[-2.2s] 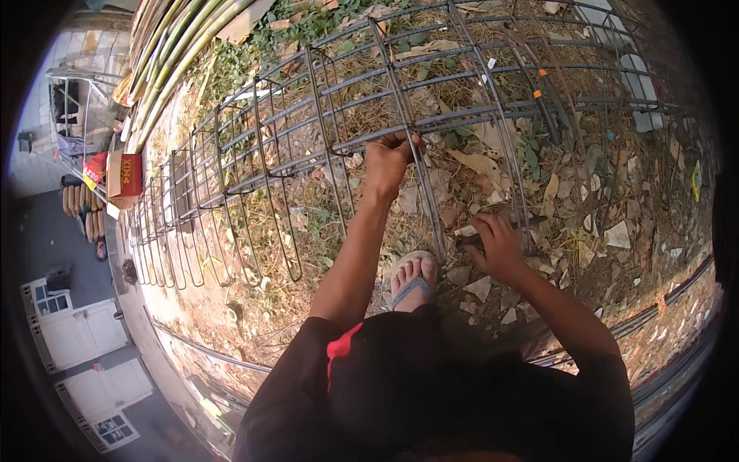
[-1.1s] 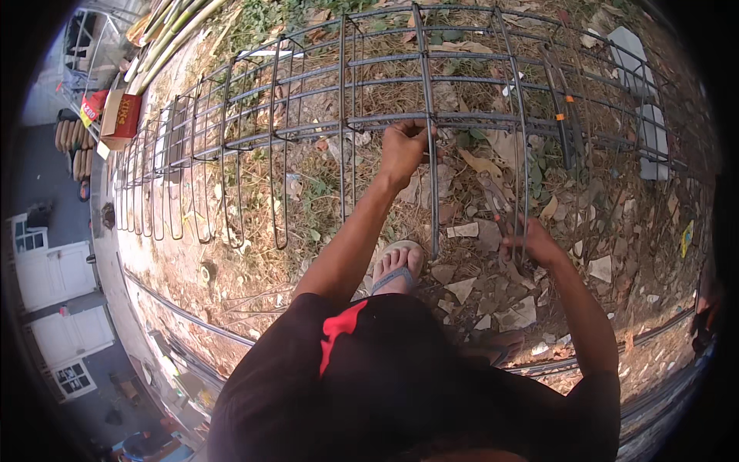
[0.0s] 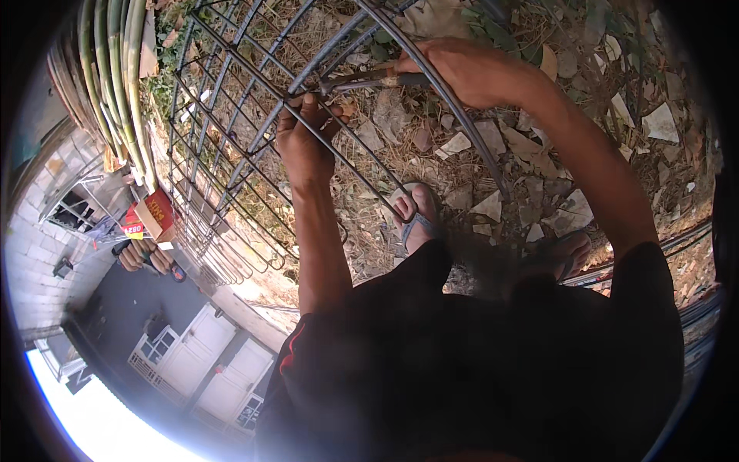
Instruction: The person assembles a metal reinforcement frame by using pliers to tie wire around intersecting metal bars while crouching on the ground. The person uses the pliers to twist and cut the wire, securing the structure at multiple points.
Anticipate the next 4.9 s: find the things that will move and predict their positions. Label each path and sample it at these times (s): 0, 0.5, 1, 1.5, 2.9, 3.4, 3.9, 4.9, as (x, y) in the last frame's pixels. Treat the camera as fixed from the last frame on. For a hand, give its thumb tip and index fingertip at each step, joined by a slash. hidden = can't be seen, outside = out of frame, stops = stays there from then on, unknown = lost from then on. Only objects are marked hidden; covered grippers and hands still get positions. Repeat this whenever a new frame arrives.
worn dark-handled pliers: (375, 79) (371, 81) (370, 78) (372, 76) (386, 87) (387, 90) (378, 95) (389, 79)
left hand: (303, 98)/(308, 95) (306, 99)/(309, 97) (307, 97)/(311, 95) (309, 98)/(314, 95) (305, 100)/(314, 96) (340, 93)/(382, 78) (344, 84)/(390, 72) (368, 50)/(409, 65)
right hand: (432, 75)/(402, 58) (401, 68)/(394, 59) (418, 88)/(402, 58) (421, 79)/(415, 44) (427, 103)/(429, 93) (434, 111)/(431, 96) (447, 102)/(461, 87) (474, 98)/(456, 48)

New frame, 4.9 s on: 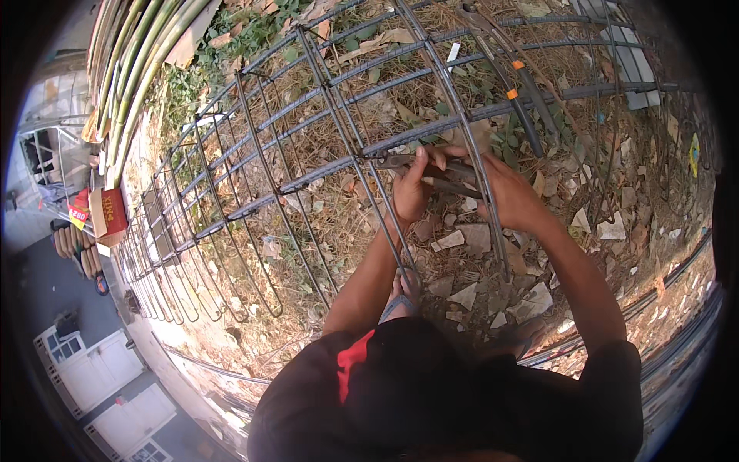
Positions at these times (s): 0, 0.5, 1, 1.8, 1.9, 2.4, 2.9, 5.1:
worn dark-handled pliers: (439, 173) (440, 167) (461, 159) (465, 167) (478, 181) (507, 238) (527, 230) (527, 230)
left hand: (420, 143)/(443, 166) (450, 169)/(468, 165) (471, 152)/(479, 156) (455, 159)/(466, 153) (452, 160)/(473, 152) (483, 216)/(483, 216) (460, 238)/(459, 240) (491, 233)/(445, 212)
right hand: (476, 203)/(475, 162) (472, 201)/(457, 168) (481, 178)/(480, 155) (479, 211)/(479, 207) (486, 210)/(484, 215) (521, 264)/(521, 243) (569, 282)/(578, 270) unknown

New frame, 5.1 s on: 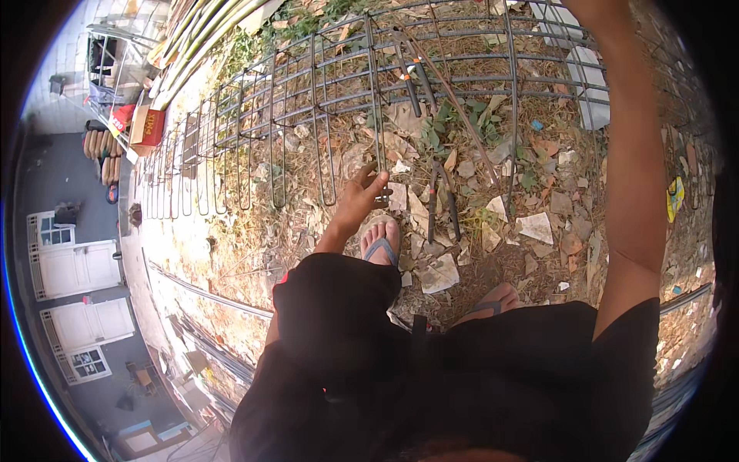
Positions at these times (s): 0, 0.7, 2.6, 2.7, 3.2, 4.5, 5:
thin piece of tie wire: hidden (432, 62) (383, 85) (384, 86) (381, 93) (392, 85) (383, 87)
left hand: (385, 171)/(373, 164) (399, 165)/(401, 165) (387, 114)/(384, 108) (387, 116)/(385, 111) (372, 108)/(375, 113) (382, 89)/(386, 97) (382, 91)/(398, 98)

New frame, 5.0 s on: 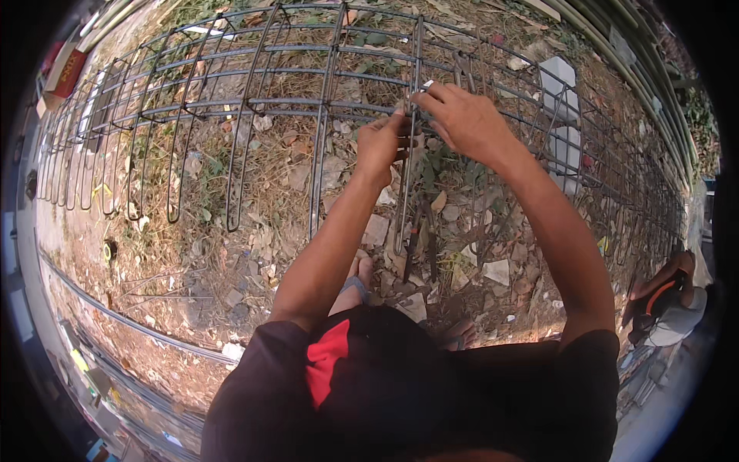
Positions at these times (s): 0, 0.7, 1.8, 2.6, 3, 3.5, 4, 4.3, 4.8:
black and orange pliers: (464, 72) (464, 72) (464, 72) (464, 72) (500, 103) (477, 102) (460, 101) (461, 98) (456, 112)
thin piece of tie wire: (409, 107) (416, 117) (408, 118) (413, 127) (422, 124) (427, 122) stops
left hand: (402, 110)/(412, 123) (416, 120)/(416, 127) (410, 122)/(414, 126) (410, 122)/(413, 124) (416, 122)/(420, 125) (421, 123)/(426, 126) stops
right hand: (432, 119)/(423, 100) (434, 116)/(429, 109) (418, 121)/(421, 109) (452, 142)/(479, 110) (503, 126)/(500, 115) (522, 104)/(498, 88) (510, 99)/(493, 85) (507, 95)/(495, 81) (491, 119)/(489, 92)

